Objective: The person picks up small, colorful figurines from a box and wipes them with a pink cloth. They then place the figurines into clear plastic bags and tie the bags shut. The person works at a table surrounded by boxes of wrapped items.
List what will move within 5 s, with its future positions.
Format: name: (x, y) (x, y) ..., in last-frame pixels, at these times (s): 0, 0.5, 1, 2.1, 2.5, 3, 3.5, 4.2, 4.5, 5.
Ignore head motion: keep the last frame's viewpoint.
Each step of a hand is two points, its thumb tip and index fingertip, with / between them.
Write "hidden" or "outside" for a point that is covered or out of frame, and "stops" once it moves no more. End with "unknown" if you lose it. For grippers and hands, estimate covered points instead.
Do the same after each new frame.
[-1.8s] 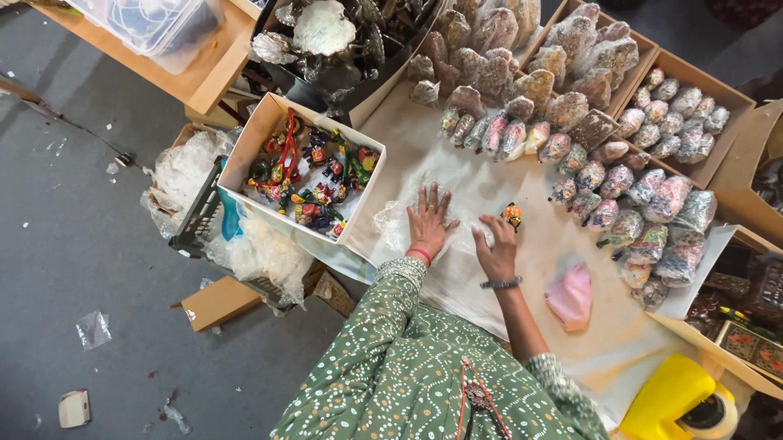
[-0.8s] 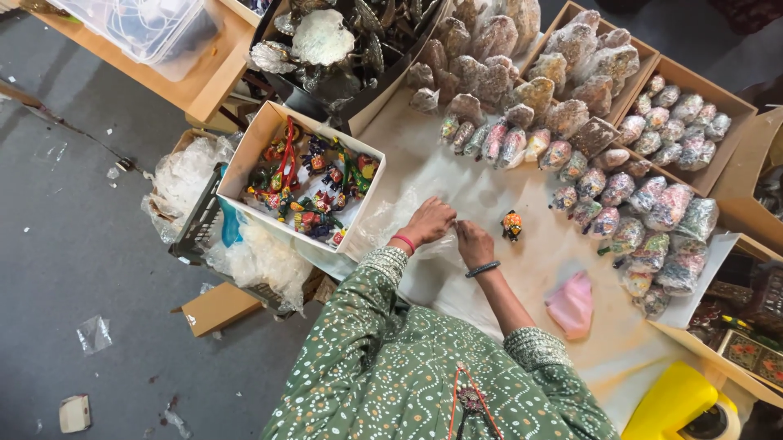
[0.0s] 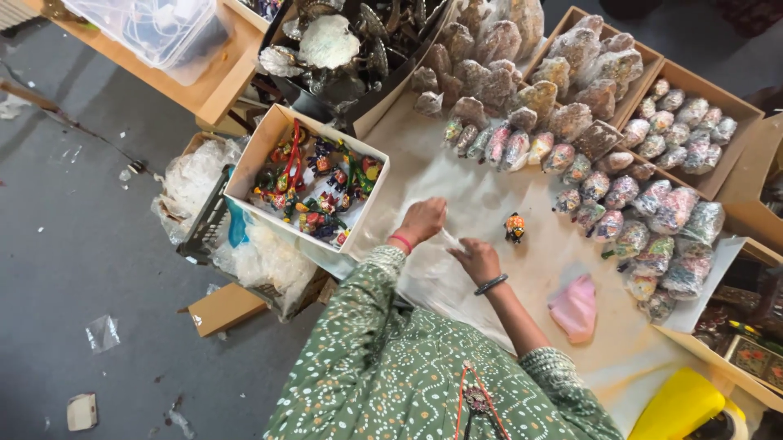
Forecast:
clear plastic wrapping sheet: (443, 238) (422, 229) (305, 206) (226, 215) (342, 192) (466, 224) (498, 242) (479, 270) (484, 246) (490, 228)
long strip of clear plastic film: hidden (440, 272) (430, 284) (318, 216) (307, 215) stops
left hand: (441, 206)/(438, 207) (425, 163)/(412, 174) (265, 135)/(264, 147) (208, 212)/(208, 208) (323, 176)/(331, 174) (452, 193)/(455, 202) (491, 209)/(485, 219) (462, 226)/(459, 235) (482, 242)/(481, 246) (482, 274)/(494, 258)
right hand: (449, 249)/(460, 243) (458, 275)/(475, 285) (493, 303)/(511, 311) (346, 212)/(350, 207) (378, 193)/(374, 179) (488, 222)/(484, 223) (510, 262)/(513, 259) (518, 284)/(523, 270) (476, 263)/(493, 233) (506, 253)/(505, 228)

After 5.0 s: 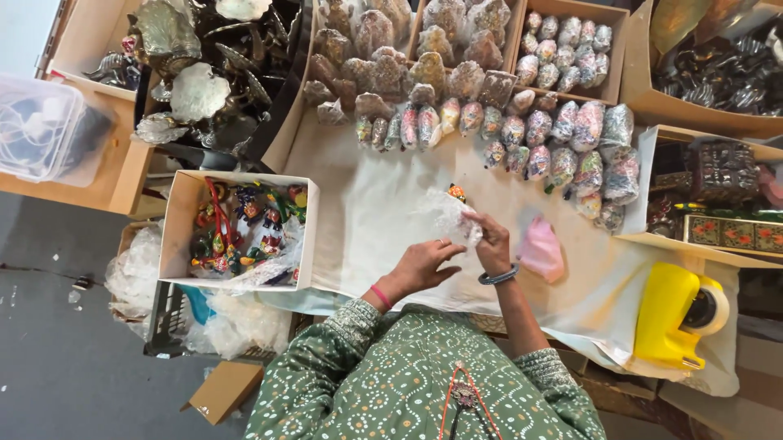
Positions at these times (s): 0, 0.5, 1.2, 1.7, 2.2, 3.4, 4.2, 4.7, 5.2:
small orange and black elephant figurine: (456, 194) (459, 199) (460, 203) (460, 203) (461, 203) (466, 206) (462, 205) (453, 208) (463, 216)
clear plastic wrapping sheet: (451, 215) (449, 193) (452, 190) (454, 190) (459, 192) (459, 193) (460, 201) (452, 207) (453, 212)
left hand: (458, 266)/(462, 247) (431, 194)/(419, 191) (433, 214)/(424, 203) (464, 219)/(453, 191) (447, 192)/(450, 184) (472, 214)/(462, 189) (463, 217)/(449, 189) (442, 219)/(444, 204) (440, 223)/(433, 200)
right hand: (475, 234)/(465, 211) (464, 213)/(465, 192) (474, 218)/(467, 189) (471, 218)/(464, 190) (468, 218)/(465, 190) (468, 220)/(465, 191) (462, 203)/(447, 184) (460, 213)/(453, 194) (456, 229)/(458, 213)

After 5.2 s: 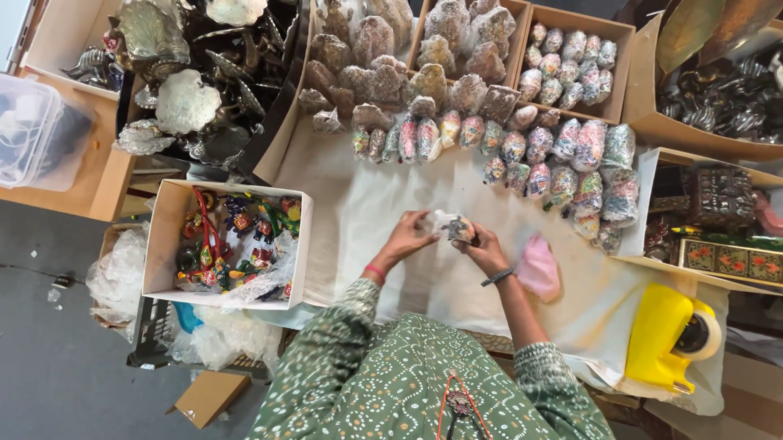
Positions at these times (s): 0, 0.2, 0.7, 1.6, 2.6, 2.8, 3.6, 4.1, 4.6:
clear plastic wrapping sheet: (450, 226) (460, 223) (466, 225) (464, 216) (455, 215) stops
left hand: (437, 236)/(430, 212) (424, 225)/(420, 196) (449, 224)/(459, 215) (459, 225)/(465, 217) (450, 208)/(458, 214) (447, 208)/(455, 213) (447, 210)/(460, 212) (451, 204)/(464, 207) (440, 202)/(455, 209)
right hand: (452, 243)/(455, 227) (461, 244)/(461, 236) (466, 241)/(463, 237) (468, 220)/(485, 196) (470, 223)/(468, 216) (457, 230)/(464, 216) (459, 230)/(469, 209) (470, 229)/(480, 213) (452, 250)/(450, 236)

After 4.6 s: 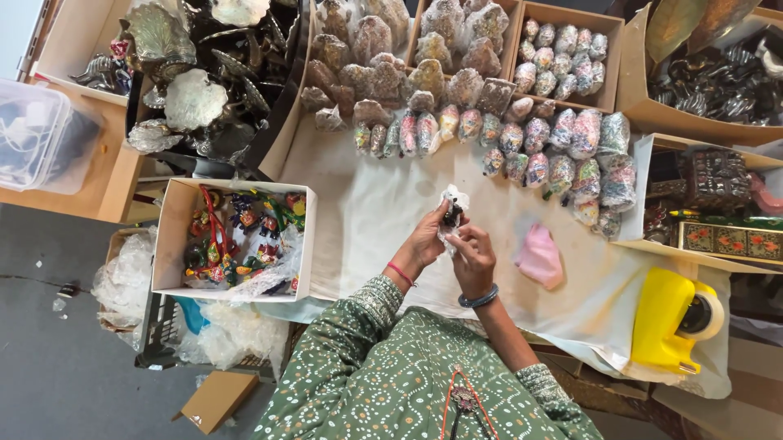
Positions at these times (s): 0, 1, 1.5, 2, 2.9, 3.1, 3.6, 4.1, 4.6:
small orange and black elephant figurine: (451, 215) (460, 226) (459, 228) (460, 230) (458, 225) (454, 225) (454, 234) (463, 228) (475, 237)
clear plastic wrapping sheet: (453, 213) (471, 213) (478, 216) (463, 226) (460, 221) (455, 221) (456, 232) (463, 226) (475, 235)
left hand: (441, 200)/(456, 206) (456, 214)/(467, 217) (457, 223)/(464, 225) (459, 224)/(465, 223) (458, 221)/(462, 217) (452, 220)/(455, 217) (452, 224)/(458, 230) (446, 214)/(465, 225) (460, 231)/(467, 226)
right hand: (453, 246)/(451, 232) (472, 219)/(477, 217) (494, 217)/(517, 196) (475, 224)/(476, 216) (469, 220)/(477, 217) (474, 227)/(474, 216) (463, 230)/(467, 205) (479, 221)/(473, 216) (486, 232)/(482, 227)

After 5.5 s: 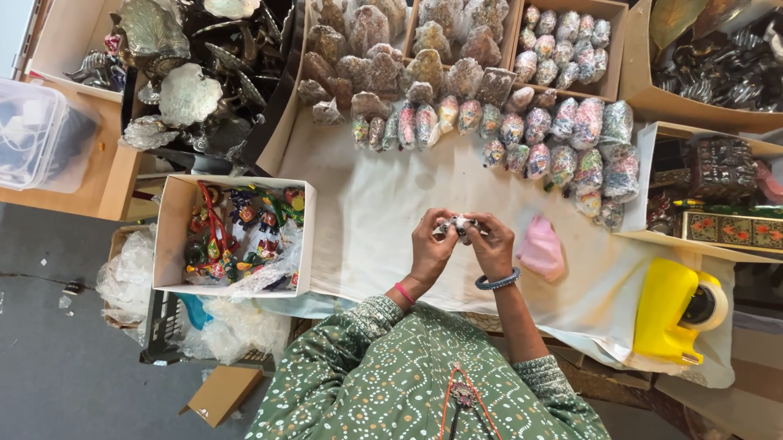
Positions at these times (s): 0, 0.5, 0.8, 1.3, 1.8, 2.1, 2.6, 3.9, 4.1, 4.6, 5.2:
left hand: (455, 226)/(451, 216) (460, 229)/(448, 215) (464, 233)/(465, 217) (458, 233)/(458, 221) (462, 235)/(463, 226) (459, 234)/(461, 227) (448, 224)/(449, 220) (456, 245)/(466, 222) (461, 242)/(470, 221) (461, 237)/(463, 222) (463, 243)/(464, 229)
right hand: (467, 226)/(466, 216) (474, 223)/(478, 216) (477, 228)/(483, 210) (472, 231)/(466, 224) (474, 232)/(472, 221) (470, 230)/(465, 225) (466, 246)/(473, 223) (471, 243)/(476, 228) (471, 243)/(475, 227) (469, 244)/(474, 225) (467, 249)/(471, 231)

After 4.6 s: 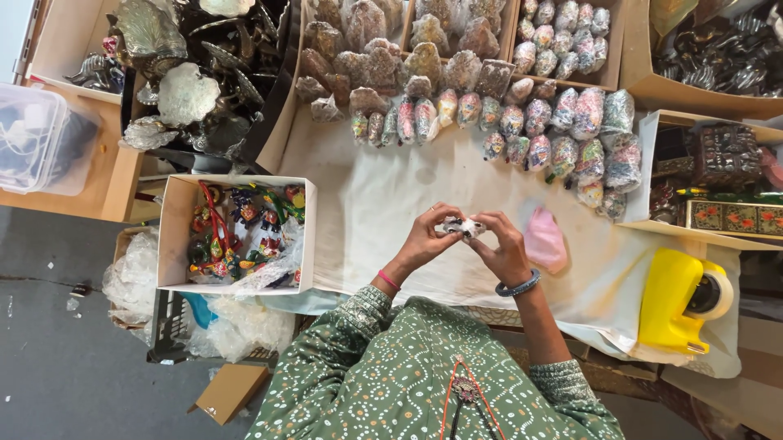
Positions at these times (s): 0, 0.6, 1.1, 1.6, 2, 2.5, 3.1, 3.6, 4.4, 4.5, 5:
small orange and black elephant figurine: (461, 227) (461, 230) (467, 228) (483, 230) stops
clear plastic wrapping sheet: (464, 227) (463, 230) (469, 227) (486, 228) stops
left hand: (461, 232)/(463, 218) (463, 239)/(464, 224) (467, 237)/(468, 221) (470, 241)/(475, 232) (474, 239)/(482, 230) (477, 240)/(480, 227) (473, 241)/(481, 228) (472, 242)/(480, 230) (473, 240)/(475, 228) stops
right hand: (469, 239)/(473, 220) (467, 244)/(471, 226) (475, 228)/(475, 213) (493, 245)/(503, 223) (488, 243)/(496, 224) (490, 235)/(498, 226) (499, 231)/(502, 228) (498, 228)/(495, 225) (517, 229)/(516, 215) (511, 231)/(515, 217) (498, 234)/(503, 232)

